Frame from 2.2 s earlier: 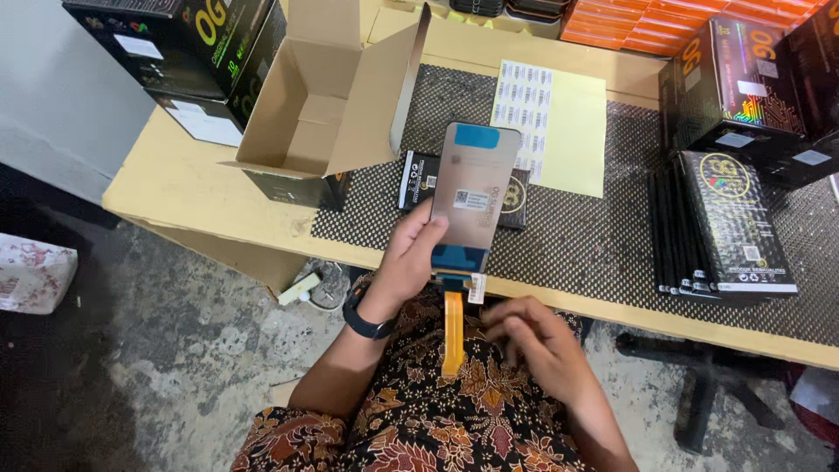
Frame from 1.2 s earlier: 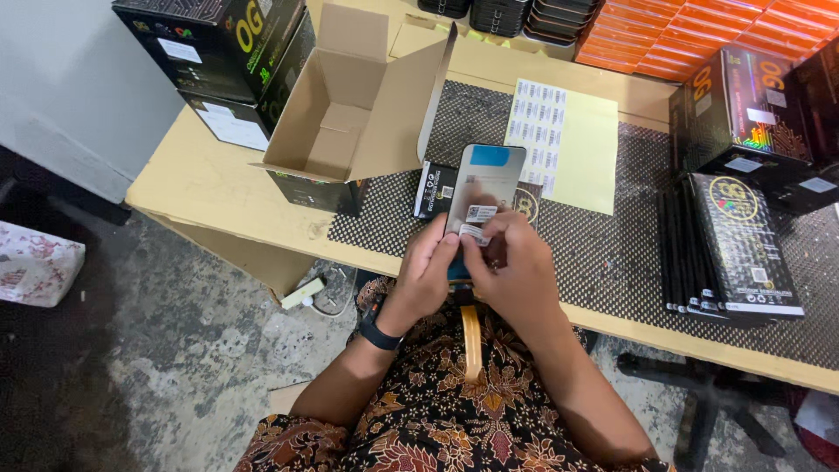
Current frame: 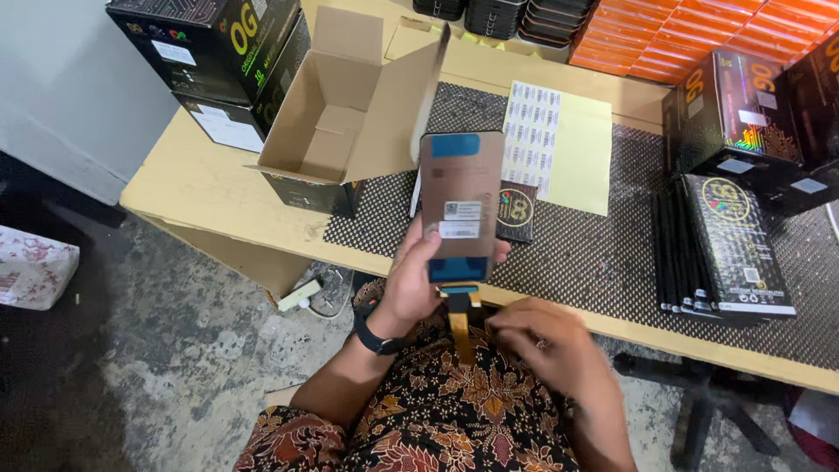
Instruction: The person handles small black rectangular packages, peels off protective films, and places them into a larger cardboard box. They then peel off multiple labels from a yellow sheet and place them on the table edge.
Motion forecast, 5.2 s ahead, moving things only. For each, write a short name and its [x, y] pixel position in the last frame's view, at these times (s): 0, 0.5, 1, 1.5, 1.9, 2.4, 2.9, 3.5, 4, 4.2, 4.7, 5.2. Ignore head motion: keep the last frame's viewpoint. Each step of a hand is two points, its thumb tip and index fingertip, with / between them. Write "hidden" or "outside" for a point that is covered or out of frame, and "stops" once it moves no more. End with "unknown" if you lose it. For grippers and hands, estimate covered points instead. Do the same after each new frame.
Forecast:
phone screen with orange flex cable: [460, 206] [643, 279] [692, 292] [695, 303] [701, 300] hidden hidden hidden hidden hidden hidden hidden
flat black package sleeve: [509, 210] [509, 210] [464, 198] [471, 237] [566, 290] [787, 288] [814, 230] [800, 247] [592, 248] [565, 243] [562, 261] [571, 260]
stack of flat black packages: [725, 246] [725, 246] [725, 246] [725, 246] [725, 246] [725, 246] [725, 246] [747, 248] [585, 202] [557, 202] [557, 215] [563, 215]
left hand: [439, 235]/[469, 208] [587, 315]/[627, 287] [523, 282]/[532, 182] [508, 299]/[510, 234] [580, 362]/[633, 251] [765, 350]/[780, 200] [747, 258]/[733, 183] [755, 289]/[720, 215] [530, 269]/[533, 171] [524, 268]/[504, 173] [552, 289]/[508, 183] [551, 286]/[505, 178]
right hand: [503, 342]/[490, 329] [656, 357]/[610, 289] [665, 313]/[680, 282] [680, 329]/[713, 302] [685, 327]/[708, 298] [646, 359]/[701, 309] [788, 256]/[810, 223] [781, 275]/[757, 264] [544, 264]/[580, 221] [535, 269]/[572, 219] [531, 276]/[541, 241] [601, 299]/[637, 246]

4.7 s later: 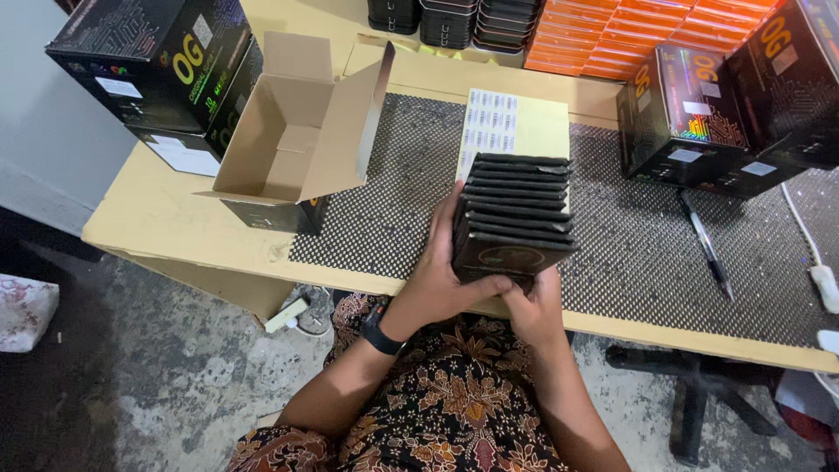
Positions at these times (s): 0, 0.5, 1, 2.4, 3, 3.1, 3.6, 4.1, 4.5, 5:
flat black package sleeve: [511, 262] [511, 261] [511, 270] [512, 264] [527, 262] [521, 259] [552, 249] [590, 237] [628, 225] [610, 285]
stack of flat black packages: [514, 216] [515, 217] [515, 218] [516, 220] [527, 218] [523, 218] [698, 259] [729, 297] [657, 172] [630, 245]
black OG cardboard box: [286, 147] [286, 147] [286, 147] [286, 147] [286, 147] [287, 148] [458, 160] [493, 223] [479, 232] [580, 218]
left hand: [509, 291]/[460, 189] [507, 288]/[457, 185] [509, 292]/[453, 179] [503, 293]/[459, 193] [248, 234]/[205, 183] [247, 217]/[236, 198] [545, 166]/[552, 154] [470, 216]/[410, 145] [432, 166]/[433, 124] [588, 210]/[590, 155]
right hand: [496, 278]/[503, 242] [551, 297]/[577, 243] [562, 312]/[574, 265] [522, 270]/[561, 186] [491, 296]/[503, 258] [486, 291]/[498, 266] [674, 320]/[673, 270] [715, 371]/[727, 368] [558, 255]/[593, 221] [558, 314]/[578, 251]

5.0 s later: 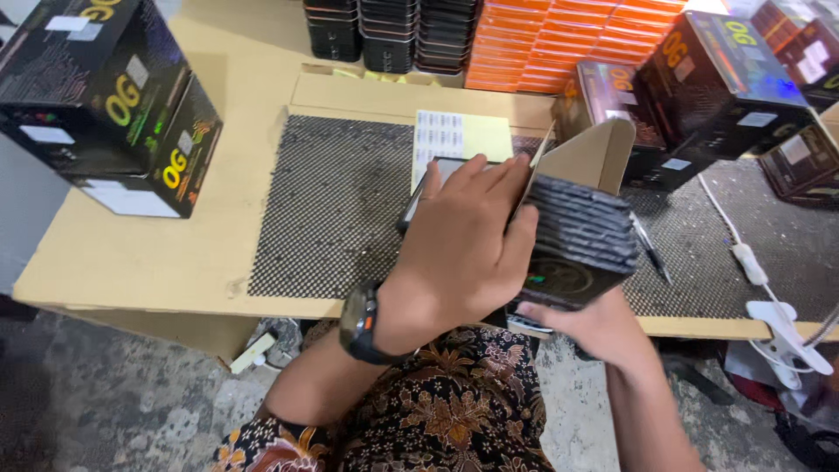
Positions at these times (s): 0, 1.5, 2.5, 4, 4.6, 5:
stack of flat black packages: [574, 243] [443, 250] [441, 241] hidden hidden hidden
black OG cardboard box: [524, 223] [437, 255] [443, 245] [434, 248] [443, 242] [554, 170]
left hand: [528, 215]/[526, 166] [383, 234]/[384, 198] [347, 243]/[355, 237] [374, 266]/[381, 242] [380, 288]/[377, 245] [479, 218]/[466, 164]
right hand: [518, 314]/[530, 253] [462, 313]/[461, 193] [404, 298]/[413, 218] [492, 284]/[481, 260] [479, 302]/[494, 228] [566, 245]/[623, 199]

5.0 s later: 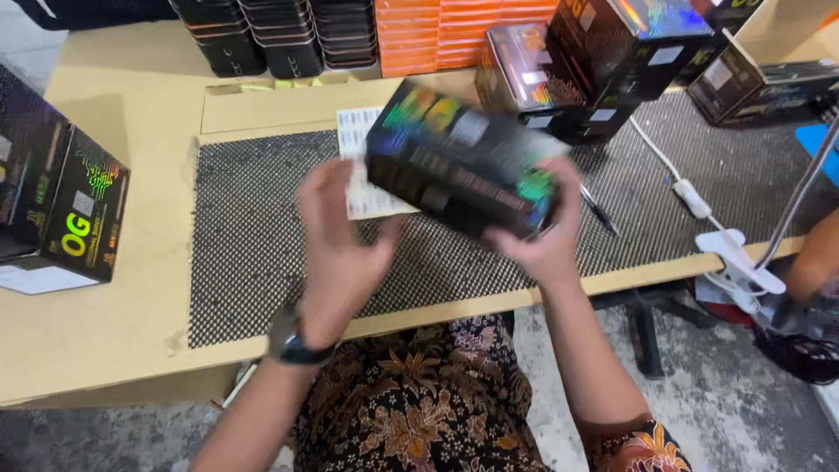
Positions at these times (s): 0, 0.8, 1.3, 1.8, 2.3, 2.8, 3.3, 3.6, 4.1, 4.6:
black OG cardboard box: [465, 160] [558, 61] [535, 75] stops
yellow label sheet: [361, 164] [361, 164] [383, 261] [338, 312] [410, 277] [456, 237] [404, 281] [437, 328] [453, 411] [468, 364]
left hand: [400, 225]/[372, 173] [521, 122]/[522, 58] [366, 323]/[396, 279] [320, 417]/[335, 419] [396, 355]/[411, 350] [427, 311]/[441, 307] [439, 331]/[445, 313] [447, 386]/[455, 372] [448, 457]/[470, 413] [461, 345]/[468, 313]
right hand: [495, 233]/[541, 175] [544, 138]/[565, 107] [456, 286]/[459, 245] [416, 340]/[396, 316] [485, 273]/[471, 265] [524, 233]/[517, 230] [454, 342]/[451, 310] [516, 323]/[518, 233] [512, 391]/[491, 317] [509, 356]/[510, 303]

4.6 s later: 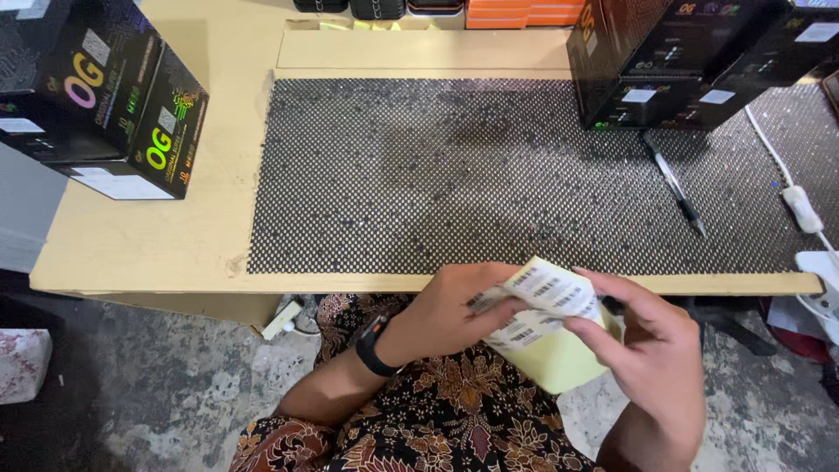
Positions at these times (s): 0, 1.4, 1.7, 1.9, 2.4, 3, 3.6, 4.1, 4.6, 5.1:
yellow label sheet: [551, 328] [525, 354] [506, 347] [509, 339] [512, 351] [499, 350] [589, 357] [574, 366] [579, 376] [602, 351]
row of white barcode labels: hidden hidden hidden hidden [512, 303] [504, 306] [557, 311] [565, 310] [563, 312] [598, 312]
left hand: [522, 311]/[536, 280] [509, 325]/[528, 299] [511, 332]/[523, 301] [503, 316]/[512, 294] [507, 329]/[513, 300] [499, 316]/[504, 301] [536, 318]/[549, 298] [547, 320]/[537, 304] [541, 320]/[546, 309] [574, 319]/[548, 326]
right hand: [570, 333]/[583, 278] [544, 337]/[539, 320] [543, 340]/[523, 329] [527, 334]/[537, 299] [550, 346]/[529, 338] [531, 339]/[531, 348] [572, 336]/[565, 331] [561, 338]/[562, 328] [566, 337]/[566, 328] [598, 360]/[598, 336]

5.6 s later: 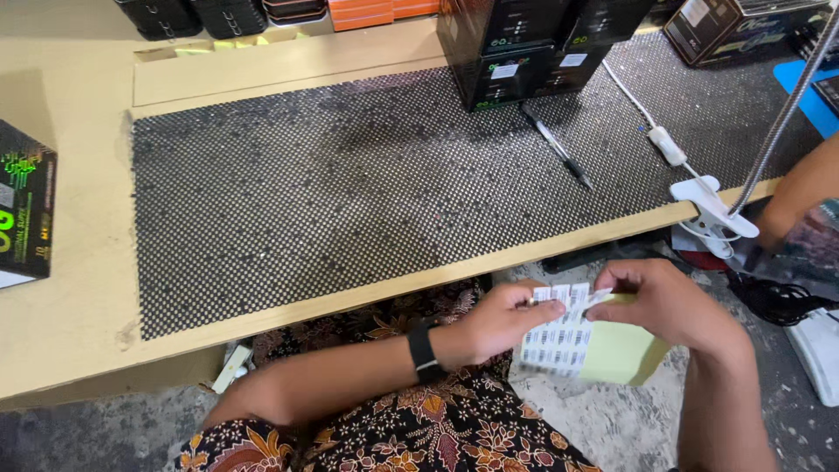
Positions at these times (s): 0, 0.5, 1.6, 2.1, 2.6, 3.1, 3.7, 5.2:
yellow label sheet: [590, 341] [634, 327] [626, 304] [618, 303] [626, 310] [615, 373] [575, 337] [586, 353]
row of white barcode labels: [569, 295] [599, 278] [584, 241] [583, 239] [585, 239] [586, 246] stops
left hand: [559, 317]/[560, 324] [597, 302]/[599, 312] [592, 256]/[596, 251] [564, 287]/[573, 284] [577, 280]/[588, 286] [577, 327]/[604, 317] [571, 305]/[569, 301] [562, 307]/[513, 332]
right hand: [589, 323]/[601, 315] [622, 300]/[631, 292] [571, 285]/[579, 252] [564, 292]/[568, 247] [551, 304]/[561, 246] [615, 356]/[611, 312] [604, 328]/[610, 322] [600, 329]/[603, 343]

